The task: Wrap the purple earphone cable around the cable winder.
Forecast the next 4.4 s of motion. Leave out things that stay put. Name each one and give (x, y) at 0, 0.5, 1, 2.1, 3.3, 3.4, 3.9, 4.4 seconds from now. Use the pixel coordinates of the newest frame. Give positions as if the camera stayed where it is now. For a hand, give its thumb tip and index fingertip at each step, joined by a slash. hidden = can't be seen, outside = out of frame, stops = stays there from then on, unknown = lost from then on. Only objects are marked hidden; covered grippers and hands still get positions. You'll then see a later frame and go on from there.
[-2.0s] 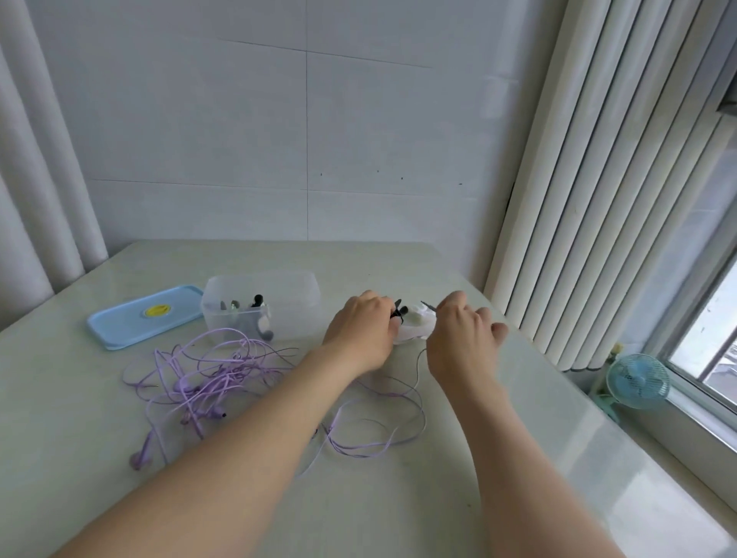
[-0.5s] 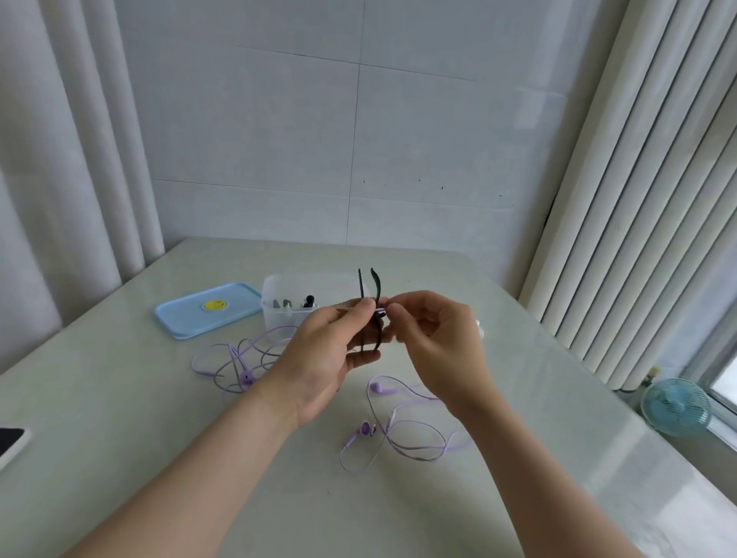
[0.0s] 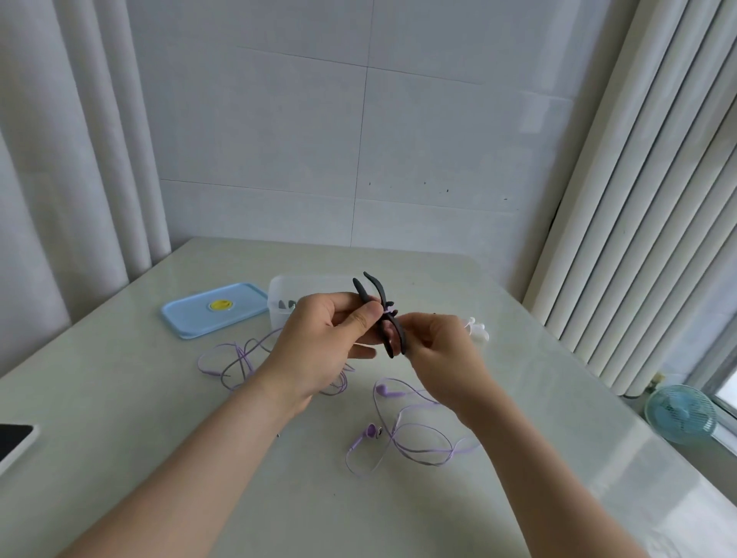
black cable winder: (382, 313) (364, 314) (399, 344) (385, 335) (388, 339) (389, 343) (385, 319) (368, 317)
purple earphones: (409, 429) (410, 429) (422, 431) (423, 424) (435, 438) (436, 439) (439, 446) (442, 445)
left hand: (373, 306)/(387, 313) (362, 307)/(368, 316) (405, 349)/(408, 344) (380, 330)/(387, 324) (388, 340)/(396, 334) (391, 344)/(397, 337) (379, 323)/(384, 313) (368, 315)/(368, 309)
right hand: (400, 330)/(383, 346) (388, 332)/(379, 356) (425, 307)/(415, 327) (426, 293)/(418, 318) (418, 298)/(407, 329) (417, 304)/(408, 328) (405, 328)/(399, 352) (397, 336)/(397, 367)

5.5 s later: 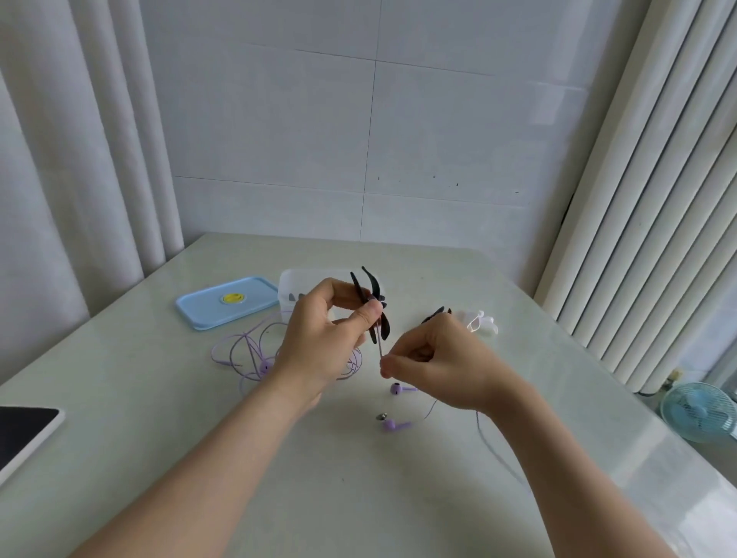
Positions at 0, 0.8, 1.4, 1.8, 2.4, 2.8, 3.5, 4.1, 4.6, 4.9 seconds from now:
black cable winder: (374, 303) (401, 334) (415, 334) (402, 320) (374, 307) (409, 353) (386, 309) (396, 323) (392, 326) (375, 310)
purple earphones: (417, 408) (422, 396) (429, 395) (426, 393) (430, 397) (430, 386) (413, 392) (422, 378) (440, 374) (427, 377)
left hand: (376, 302)/(370, 299) (402, 335)/(408, 332) (407, 340)/(416, 325) (396, 324)/(402, 312) (374, 307)/(374, 293) (405, 354)/(414, 339) (380, 314)/(385, 306) (399, 333)/(395, 316) (404, 337)/(390, 319) (391, 315)/(372, 306)
right hand: (391, 360)/(393, 379) (425, 304)/(421, 318) (423, 301)/(431, 303) (412, 317)/(423, 333) (400, 320)/(403, 341) (438, 283)/(429, 297) (407, 355)/(400, 371) (432, 294)/(413, 315) (428, 285)/(431, 316) (409, 329)/(441, 354)

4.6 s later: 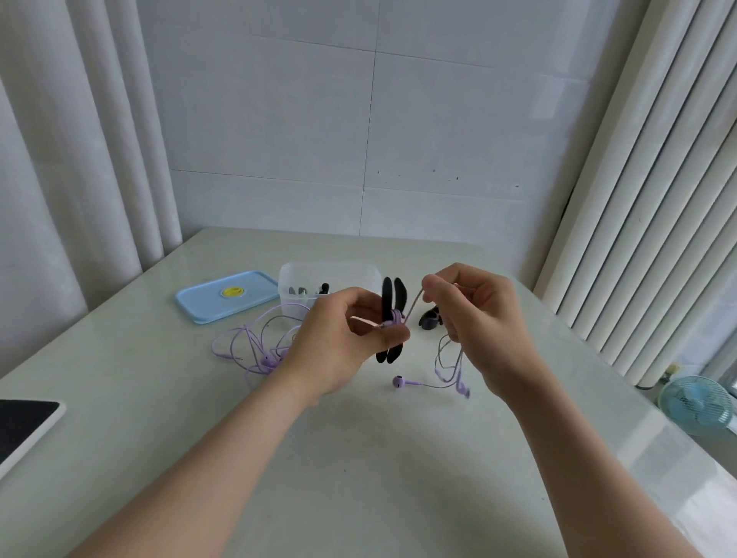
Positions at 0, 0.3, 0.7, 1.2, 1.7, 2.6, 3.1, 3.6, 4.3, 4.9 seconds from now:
black cable winder: (393, 319) (376, 302) (394, 316) (415, 337) (393, 298) (401, 318) (395, 323) (389, 320) (416, 339) (406, 310)
purple earphones: (441, 366) (428, 369) (429, 371) (432, 360) (407, 375) (424, 355) (420, 341) (418, 340) (431, 352) (407, 310)
left hand: (405, 330)/(391, 312) (392, 307)/(373, 299) (403, 321)/(391, 315) (414, 349)/(424, 331) (390, 303)/(390, 296) (396, 324)/(408, 316) (409, 338)/(392, 321) (406, 332)/(389, 325) (415, 343)/(412, 342) (403, 315)/(406, 312)
right hand: (429, 277)/(432, 307) (410, 321)/(442, 345) (437, 268)/(435, 303) (446, 268)/(436, 295) (419, 324)/(413, 348) (457, 262)/(454, 294) (463, 266)/(455, 290) (441, 280)/(454, 302) (466, 261)/(454, 279) (437, 329)/(424, 345)

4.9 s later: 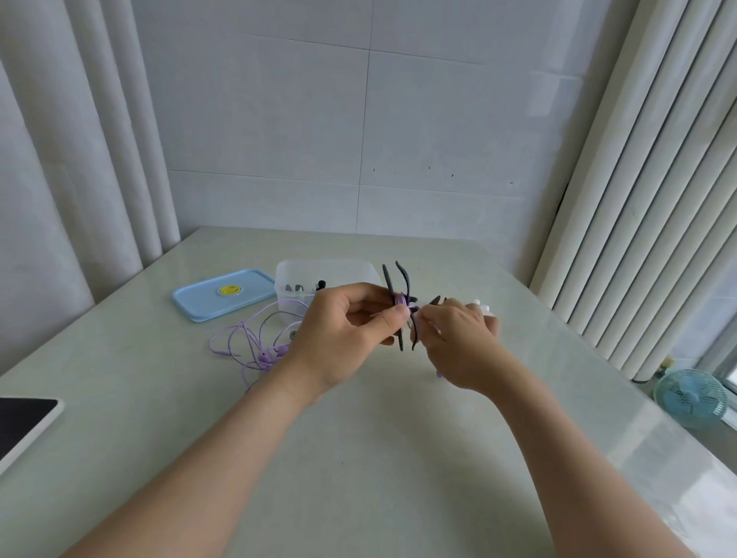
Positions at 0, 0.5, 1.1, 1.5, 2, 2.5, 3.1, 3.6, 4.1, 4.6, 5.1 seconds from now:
black cable winder: (402, 304) (369, 286) (380, 290) (389, 306) (355, 291) (343, 277) (376, 304) (395, 318) (402, 305) (369, 288) (392, 301)
purple earphones: (403, 305) (397, 344) (412, 319) (424, 343) (398, 289) (385, 280) (382, 311) (397, 318) (400, 308) (371, 290) (395, 303)
left hand: (399, 309)/(402, 307) (374, 285)/(372, 290) (382, 297)/(369, 296) (397, 317)/(380, 307) (355, 293)/(355, 289) (342, 276)/(340, 276) (387, 314)/(378, 304) (400, 328)/(397, 317) (399, 315)/(407, 297) (370, 282)/(367, 283) (392, 297)/(396, 297)
right hand: (433, 324)/(420, 340) (402, 345)/(399, 370) (417, 307)/(409, 324) (422, 292)/(405, 316) (460, 270)/(453, 281) (474, 305)/(445, 288) (402, 309)/(395, 303) (419, 291)/(409, 281) (430, 286)/(413, 297) (397, 330)/(383, 348) (415, 273)/(405, 304)

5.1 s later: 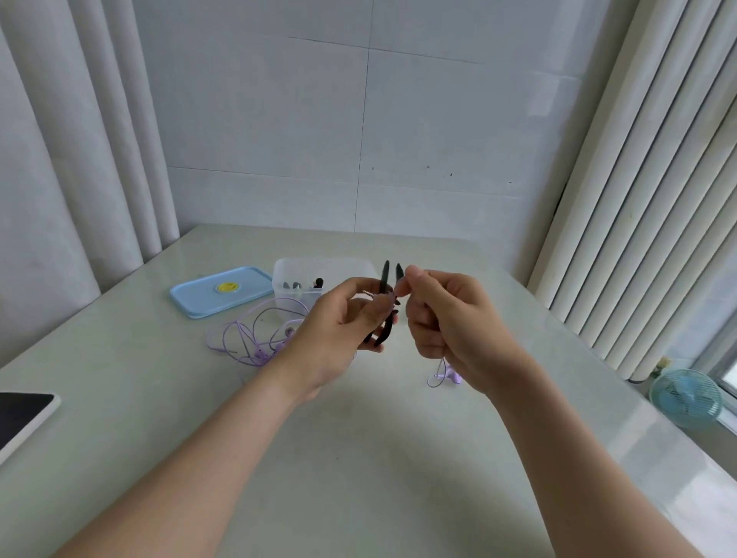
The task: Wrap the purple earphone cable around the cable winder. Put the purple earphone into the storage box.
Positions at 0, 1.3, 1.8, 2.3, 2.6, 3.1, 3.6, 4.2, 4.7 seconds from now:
black cable winder: (388, 299) (368, 300) (399, 329) (387, 293) (367, 285) (383, 311) (418, 329) (370, 280) (335, 257)
purple earphones: (391, 300) (384, 312) (403, 327) (389, 296) (372, 294) (388, 316) (418, 325) (374, 286) (335, 257)
left hand: (389, 295)/(393, 295) (373, 298)/(364, 293) (407, 332)/(406, 321) (383, 292)/(387, 287) (363, 280)/(365, 282) (385, 319)/(373, 317) (414, 332)/(419, 317) (361, 277)/(370, 284) (294, 282)/(304, 282)
right hand: (411, 271)/(402, 302) (399, 314)/(405, 344) (429, 300)/(429, 319) (406, 317)/(415, 341) (393, 336)/(385, 351) (415, 302)/(405, 310) (423, 286)/(432, 325) (376, 289)/(372, 288) (349, 260)/(343, 270)

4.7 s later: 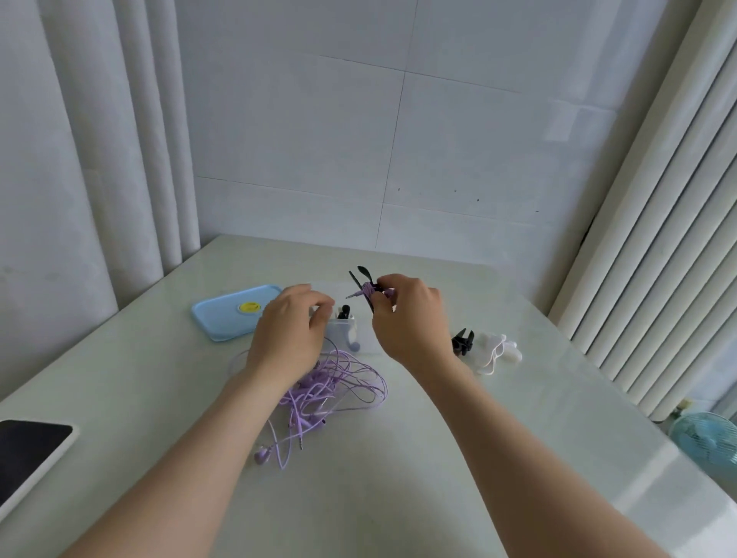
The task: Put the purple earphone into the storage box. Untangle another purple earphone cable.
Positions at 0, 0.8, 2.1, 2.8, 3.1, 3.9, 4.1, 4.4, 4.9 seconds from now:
black cable winder: (368, 289) (350, 312) (362, 320) (362, 320) (362, 320) (362, 320) (362, 320) (362, 320) hidden
purple earphones: (370, 290) (349, 329) (367, 338) (367, 338) (367, 338) (367, 338) (367, 338) (367, 338) hidden
tangled purple earphones: (317, 394) (317, 394) (398, 403) (410, 422) (384, 395) (352, 391) (362, 404) (363, 411) (386, 417)
left hand: (322, 310)/(331, 310) (303, 292)/(298, 316) (306, 265)/(322, 279) (408, 365)/(395, 349) (324, 349)/(345, 320) (304, 350)/(328, 336) (334, 353)/(334, 331) (324, 317)/(333, 314) (384, 334)/(389, 328)
right hand: (382, 292)/(375, 302) (377, 305)/(368, 300) (447, 358)/(441, 370) (458, 288)/(434, 297) (519, 275)/(491, 270) (496, 300)/(479, 299) (540, 289)/(512, 295) (536, 289)/(517, 303) (440, 337)/(431, 296)

